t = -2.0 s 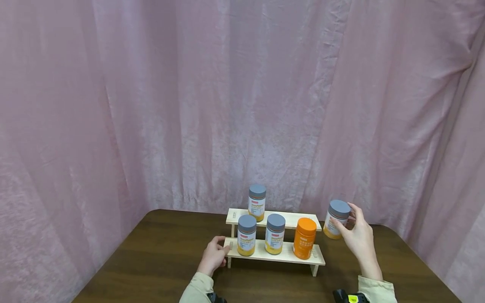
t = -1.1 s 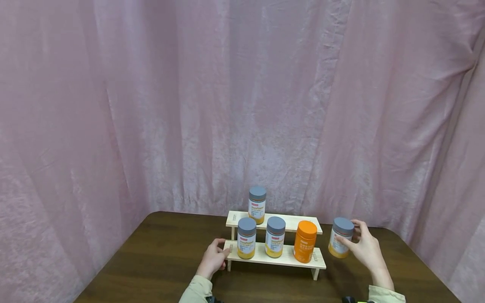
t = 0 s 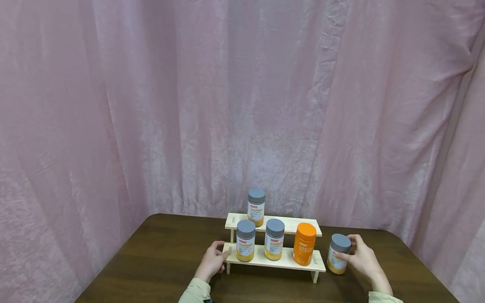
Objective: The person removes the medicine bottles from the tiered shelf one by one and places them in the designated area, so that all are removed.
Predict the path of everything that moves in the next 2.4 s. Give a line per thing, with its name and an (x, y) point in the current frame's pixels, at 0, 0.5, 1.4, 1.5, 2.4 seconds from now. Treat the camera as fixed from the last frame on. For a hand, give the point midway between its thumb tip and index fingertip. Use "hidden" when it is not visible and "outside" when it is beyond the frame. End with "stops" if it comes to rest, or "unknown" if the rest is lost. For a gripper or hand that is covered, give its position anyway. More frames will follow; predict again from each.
right hand: (337, 243) (337, 241) (335, 231) (333, 229) (284, 205)

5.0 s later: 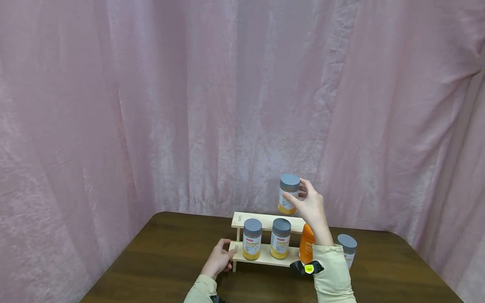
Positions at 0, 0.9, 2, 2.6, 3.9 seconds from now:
grey-lidded medicine bottle: (289, 194) (318, 210) (348, 219) (362, 220) (376, 246)
right hand: (289, 185) (320, 201) (349, 211) (364, 213) (377, 237)

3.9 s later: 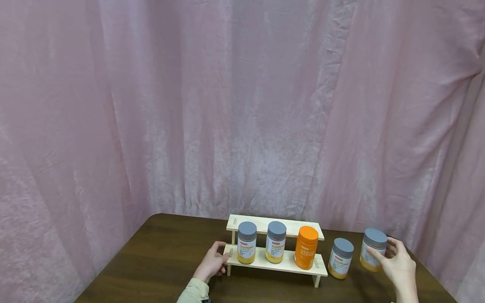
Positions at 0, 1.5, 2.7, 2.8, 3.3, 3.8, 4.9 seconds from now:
grey-lidded medicine bottle: (373, 250) (367, 262) stops
orange medicine bottle: (306, 247) (306, 247) (306, 247) (306, 247) (306, 247) (308, 248) (344, 267)
right hand: (374, 241) (368, 249) (316, 224) (312, 225) (303, 232) (304, 235) (342, 253)

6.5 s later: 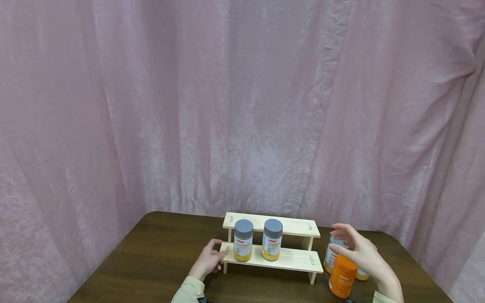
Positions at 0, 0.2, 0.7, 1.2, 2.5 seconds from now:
grey-lidded medicine bottle: (272, 240) (272, 240) (272, 240) (271, 239) (299, 238)
right hand: (327, 233) (315, 221) (282, 223) (269, 227) (295, 224)

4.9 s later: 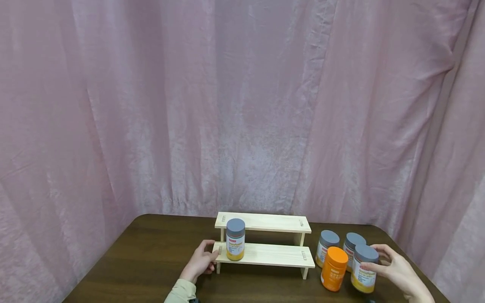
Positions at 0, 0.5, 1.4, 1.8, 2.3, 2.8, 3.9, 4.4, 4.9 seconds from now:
right hand: (361, 253) (359, 260) (357, 235) (346, 217) (309, 212) (267, 225) (236, 240) (233, 239) (242, 238)

